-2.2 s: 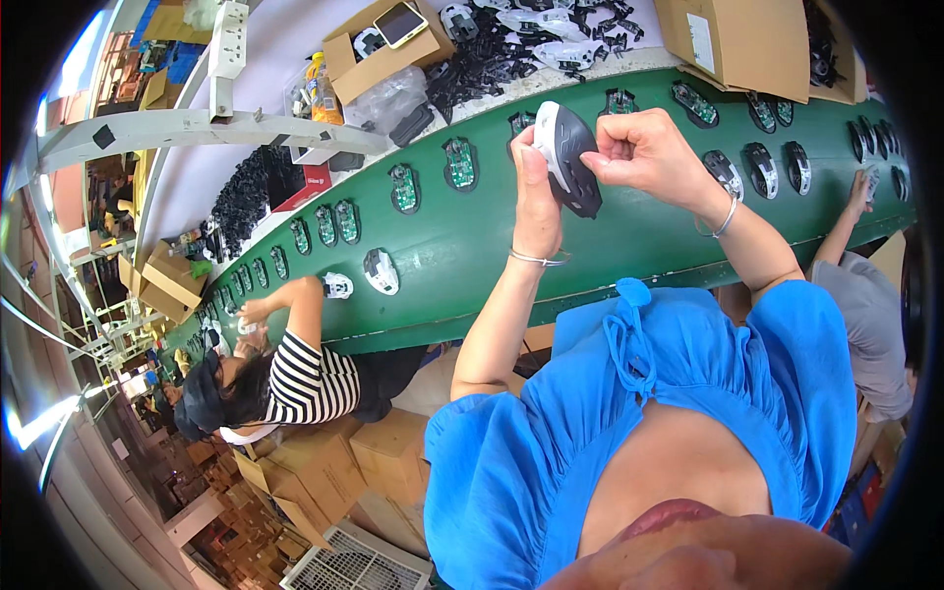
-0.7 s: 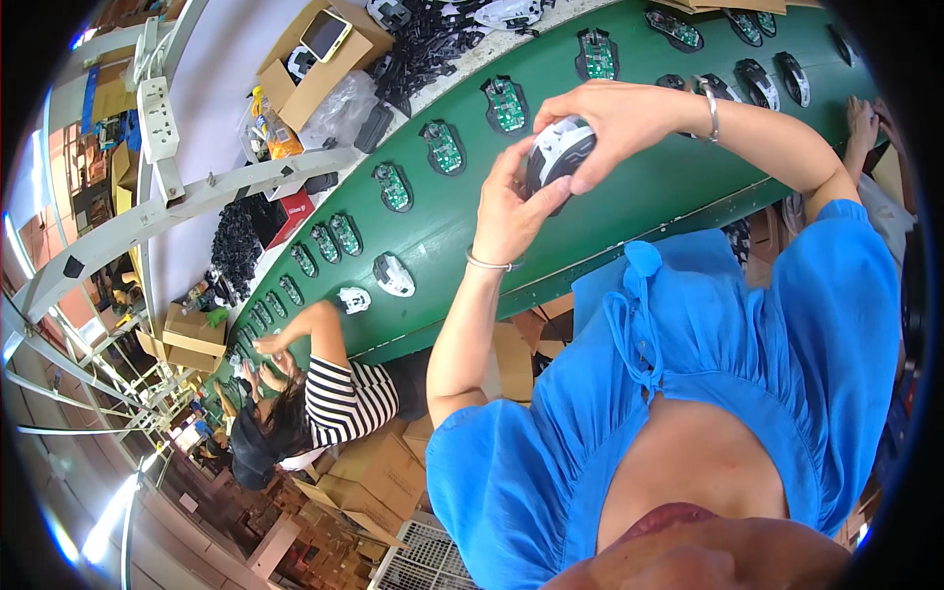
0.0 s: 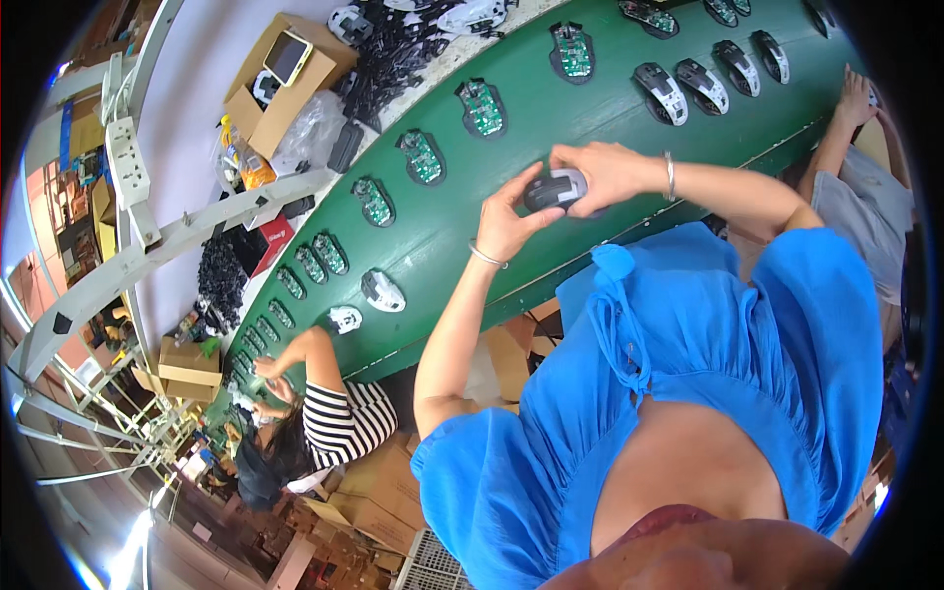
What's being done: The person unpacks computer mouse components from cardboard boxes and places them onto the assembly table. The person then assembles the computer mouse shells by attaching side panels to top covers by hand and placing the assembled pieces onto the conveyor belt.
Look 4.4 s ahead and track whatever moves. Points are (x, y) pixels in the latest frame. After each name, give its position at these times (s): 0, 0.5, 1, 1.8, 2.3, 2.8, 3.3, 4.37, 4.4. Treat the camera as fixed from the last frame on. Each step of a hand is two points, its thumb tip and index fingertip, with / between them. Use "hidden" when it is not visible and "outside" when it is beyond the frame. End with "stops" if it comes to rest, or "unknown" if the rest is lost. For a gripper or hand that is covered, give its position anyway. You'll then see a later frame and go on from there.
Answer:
white and black mouse shell: (556, 190) (629, 117) (643, 101) stops
left hand: (553, 211)/(534, 168) (570, 204)/(549, 184) (704, 162)/(701, 121) outside outside outside outside outside outside
right hand: (576, 204)/(564, 166) (632, 100)/(656, 80) (775, 8)/outside unknown

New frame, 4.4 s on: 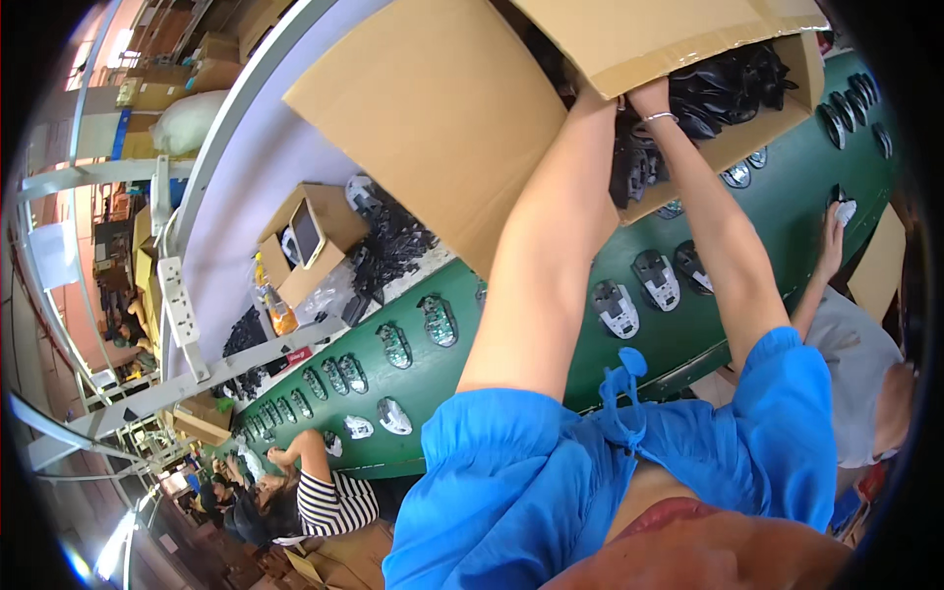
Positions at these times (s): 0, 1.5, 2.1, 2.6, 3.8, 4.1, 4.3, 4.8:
bunch of black side panels: hidden (319, 424) (333, 428) (369, 406) stops
left hand: (625, 33)/(615, 32) (298, 441)/(301, 321) (336, 435)/(339, 418) (354, 413)/(345, 416) (383, 417)/(355, 415) (368, 391)/(348, 391) (372, 391)/(357, 387) (405, 363)/(398, 354)

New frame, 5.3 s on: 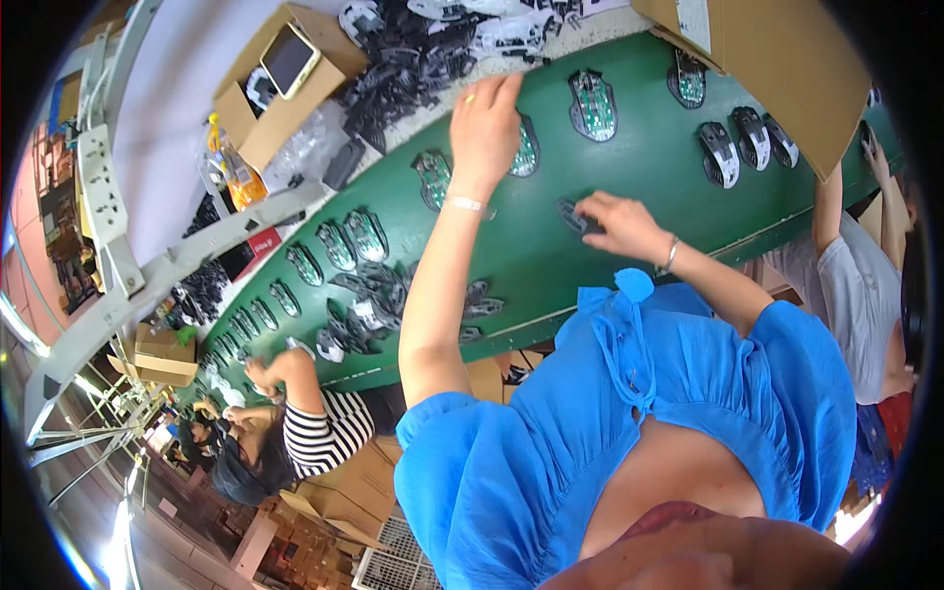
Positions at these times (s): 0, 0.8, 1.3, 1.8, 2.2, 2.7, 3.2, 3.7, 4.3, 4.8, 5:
black side panel: (578, 218) (579, 219) (583, 211) (577, 209) (588, 169) (626, 382) (601, 434) (612, 385) (588, 447) stops
white and black mouse shell: hidden (470, 24) (490, 230) (564, 391) (572, 396) (553, 358) (565, 420) (585, 364) (566, 430) (567, 437) (575, 434)
left hand: (507, 107)/(514, 79) (467, 30)/(459, 22) (442, 221)/(464, 193) (530, 367)/(555, 359) (567, 407)/(586, 357) (503, 387)/(526, 313) (546, 478)/(541, 384) (616, 398)/(563, 342) (597, 436)/(535, 406) (582, 434)/(528, 398) (588, 428)/(545, 394)
right hand: (592, 231)/(587, 214) (595, 221)/(585, 211) (620, 189)/(594, 178) (589, 214)/(575, 196) (604, 180)/(605, 170) (636, 392)/(641, 368) (615, 426)/(624, 414) (624, 402)/(638, 389) (594, 472)/(565, 415) (588, 464)/(559, 412) (595, 455)/(567, 408)

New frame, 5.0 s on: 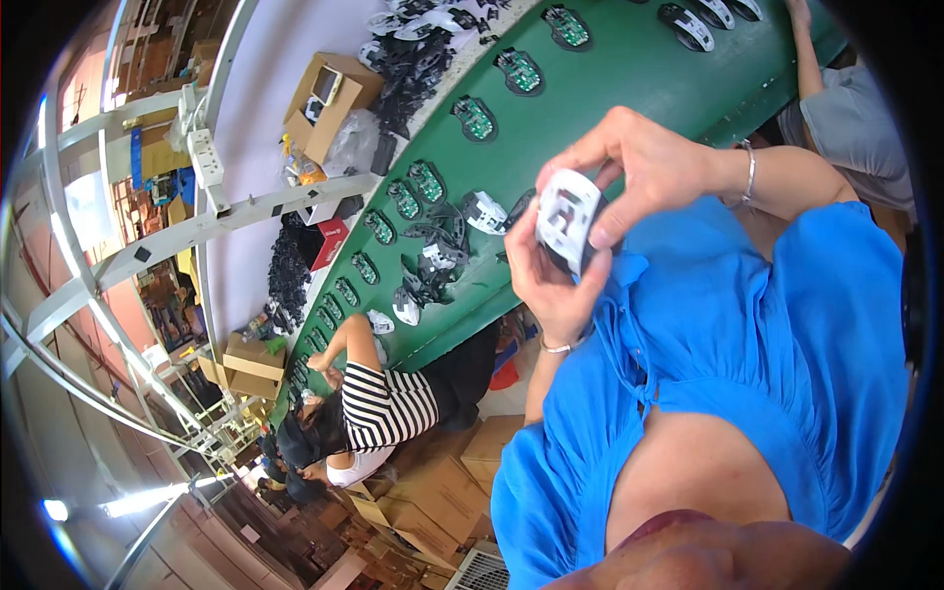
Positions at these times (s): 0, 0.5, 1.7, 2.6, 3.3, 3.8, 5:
white and black mouse shell: (568, 221) (554, 182) (622, 88) stops
white and black mouse shell: (484, 211) (484, 211) (484, 211) (477, 217) (481, 225) (432, 226) (454, 229)
black side panel: (522, 228) (522, 228) (522, 228) (480, 182) (454, 187) (462, 243) (436, 223)
left hand: (602, 244)/(533, 199) (575, 233)/(539, 186) (497, 247)/(489, 244) (450, 219)/(465, 201) (483, 248)/(438, 208) (420, 251)/(415, 202) (419, 264)/(442, 200)
right hand: (597, 238)/(544, 188) (573, 192)/(542, 156) (585, 142)/(571, 127) (499, 165)/(482, 165) (470, 168)/(465, 173) (480, 243)/(475, 237) (439, 224)/(466, 212)

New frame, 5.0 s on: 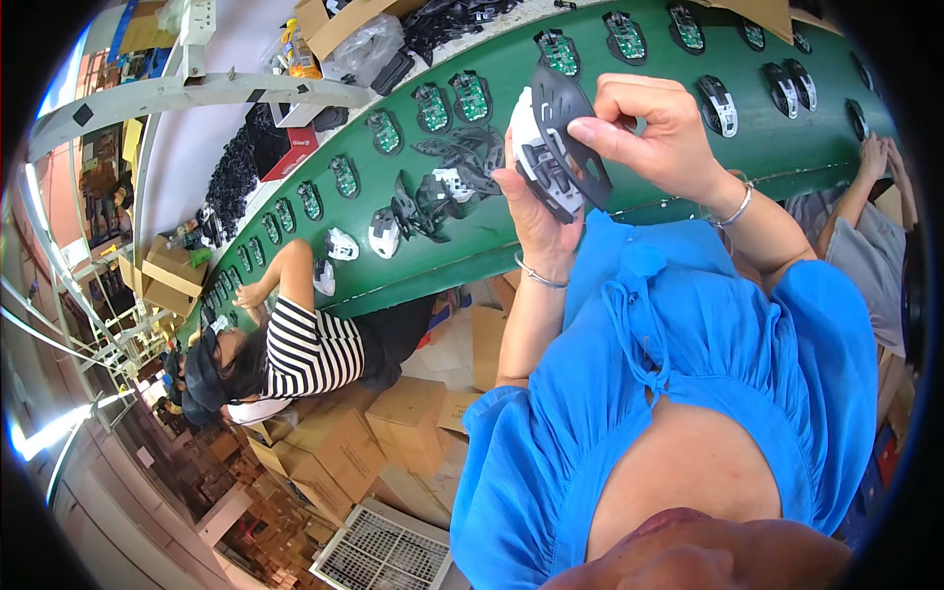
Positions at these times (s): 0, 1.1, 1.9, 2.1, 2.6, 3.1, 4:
white and black mouse shell: (540, 155) (531, 164) (544, 164) (542, 166) (546, 200) (541, 206) (557, 191)
black side panel: (569, 133) (555, 178) (561, 170) (561, 172) (580, 218) (564, 242) hidden
left hand: (493, 179)/(525, 116) (590, 213)/(500, 141) (586, 211)/(517, 140) (576, 212)/(514, 142) (568, 248)/(510, 176) (557, 253)/(508, 180) (557, 233)/(549, 193)
right hand: (572, 137)/(605, 139) (562, 190)/(573, 175) (567, 183)/(599, 191) (564, 185)/(599, 193) (574, 218)/(557, 154) (565, 228)/(535, 174) (577, 206)/(558, 185)

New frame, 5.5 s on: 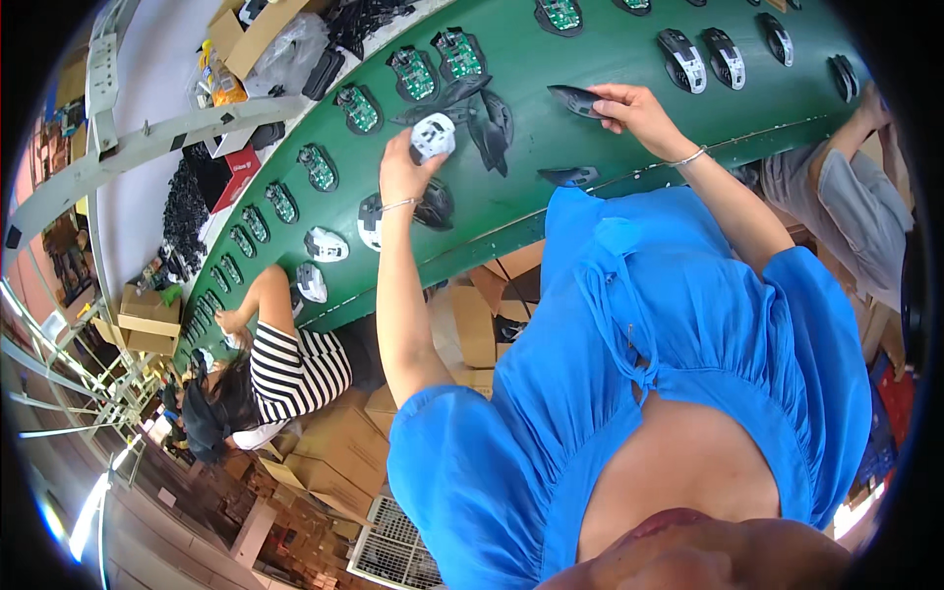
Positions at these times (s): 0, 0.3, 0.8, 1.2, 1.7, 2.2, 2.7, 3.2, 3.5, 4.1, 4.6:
white and black mouse shell: (432, 137) (439, 132) (493, 124) (493, 144) (505, 161) (546, 196) (544, 177) (547, 183) (546, 171) (636, 66) (637, 65)
black side panel: (578, 100) (589, 86) (528, 130) (519, 144) (534, 167) (568, 223) hidden hidden hidden hidden hidden
black side panel: (568, 176) (568, 176) (568, 176) (568, 176) (568, 176) (568, 176) (568, 176) (568, 176) (568, 176) (568, 176) (550, 159)
left hand: (444, 158)/(411, 132) (434, 127)/(436, 123) (459, 141)/(487, 108) (440, 166)/(500, 120) (565, 198)/(486, 131) (574, 242)/(514, 160) (554, 258)/(505, 166) (554, 242)/(521, 171) (543, 213)/(529, 167) (535, 190)/(529, 175) (388, 208)/(354, 202)
right hand: (599, 108)/(584, 93) (594, 93)/(586, 91) (535, 128)/(532, 113) (530, 151)/(547, 127) (542, 185)/(562, 156) (583, 234)/(526, 162) (576, 190)/(529, 143) (572, 216)/(531, 156) (557, 187)/(538, 164) (630, 94)/(655, 70) (568, 153)/(568, 144)

